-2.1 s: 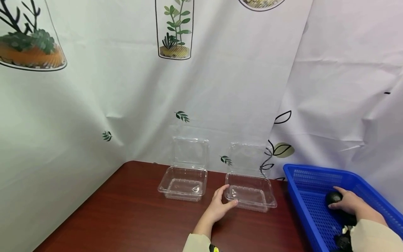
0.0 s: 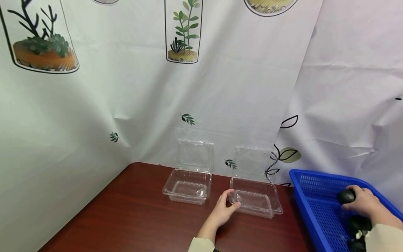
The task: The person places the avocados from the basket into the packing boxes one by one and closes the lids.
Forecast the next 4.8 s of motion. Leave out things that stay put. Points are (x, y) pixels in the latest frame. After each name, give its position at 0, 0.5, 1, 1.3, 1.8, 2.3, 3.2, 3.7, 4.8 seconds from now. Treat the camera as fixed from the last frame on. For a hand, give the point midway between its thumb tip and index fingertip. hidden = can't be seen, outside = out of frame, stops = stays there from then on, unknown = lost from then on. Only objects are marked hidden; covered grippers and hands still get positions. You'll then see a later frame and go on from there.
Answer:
dark green avocado: hidden hidden hidden (334, 178) (326, 172) (317, 168) (301, 164) (293, 165) (279, 167)

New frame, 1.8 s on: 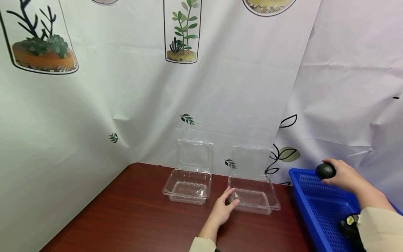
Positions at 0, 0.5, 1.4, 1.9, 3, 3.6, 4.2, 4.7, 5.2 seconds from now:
dark green avocado: (326, 171) (317, 167) (300, 164) (292, 164) (278, 166) (271, 167) (265, 171) (261, 174) (259, 177)
right hand: (324, 174) (313, 170) (295, 166) (286, 168) (270, 170) (265, 172) (259, 175) (254, 179) (253, 182)

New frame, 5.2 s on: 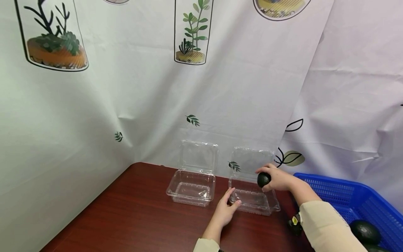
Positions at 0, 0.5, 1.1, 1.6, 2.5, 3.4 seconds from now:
dark green avocado: (264, 180) (262, 182) (261, 186) (261, 190) (260, 194) (258, 196)
right hand: (258, 185) (257, 187) (257, 191) (258, 196) (256, 199) (255, 203)

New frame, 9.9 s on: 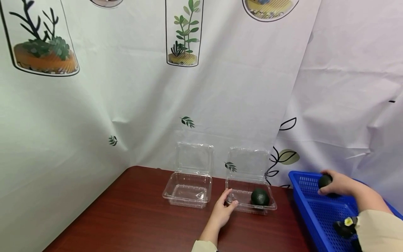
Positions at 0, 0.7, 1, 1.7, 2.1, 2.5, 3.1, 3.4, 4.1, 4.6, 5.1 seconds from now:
dark green avocado: (327, 184) (315, 176) (311, 175) (299, 172) (294, 171) (289, 170) (282, 169) (279, 169) (273, 168) (269, 168) (264, 169)
right hand: (322, 183) (310, 177) (306, 176) (294, 174) (289, 173) (283, 173) (277, 172) (274, 172) (267, 171) (263, 170) (258, 171)

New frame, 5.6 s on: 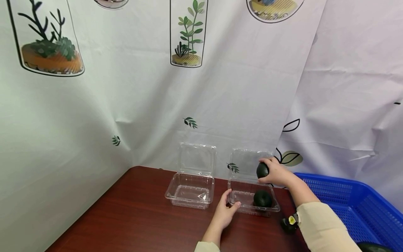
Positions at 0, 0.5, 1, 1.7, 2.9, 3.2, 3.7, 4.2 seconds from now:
dark green avocado: (263, 171) (258, 171) (253, 172) (248, 176) (242, 187) (240, 189) (239, 192) (238, 192)
right hand: (257, 173) (252, 173) (247, 174) (241, 178) (236, 190) (235, 193) (234, 196) (233, 197)

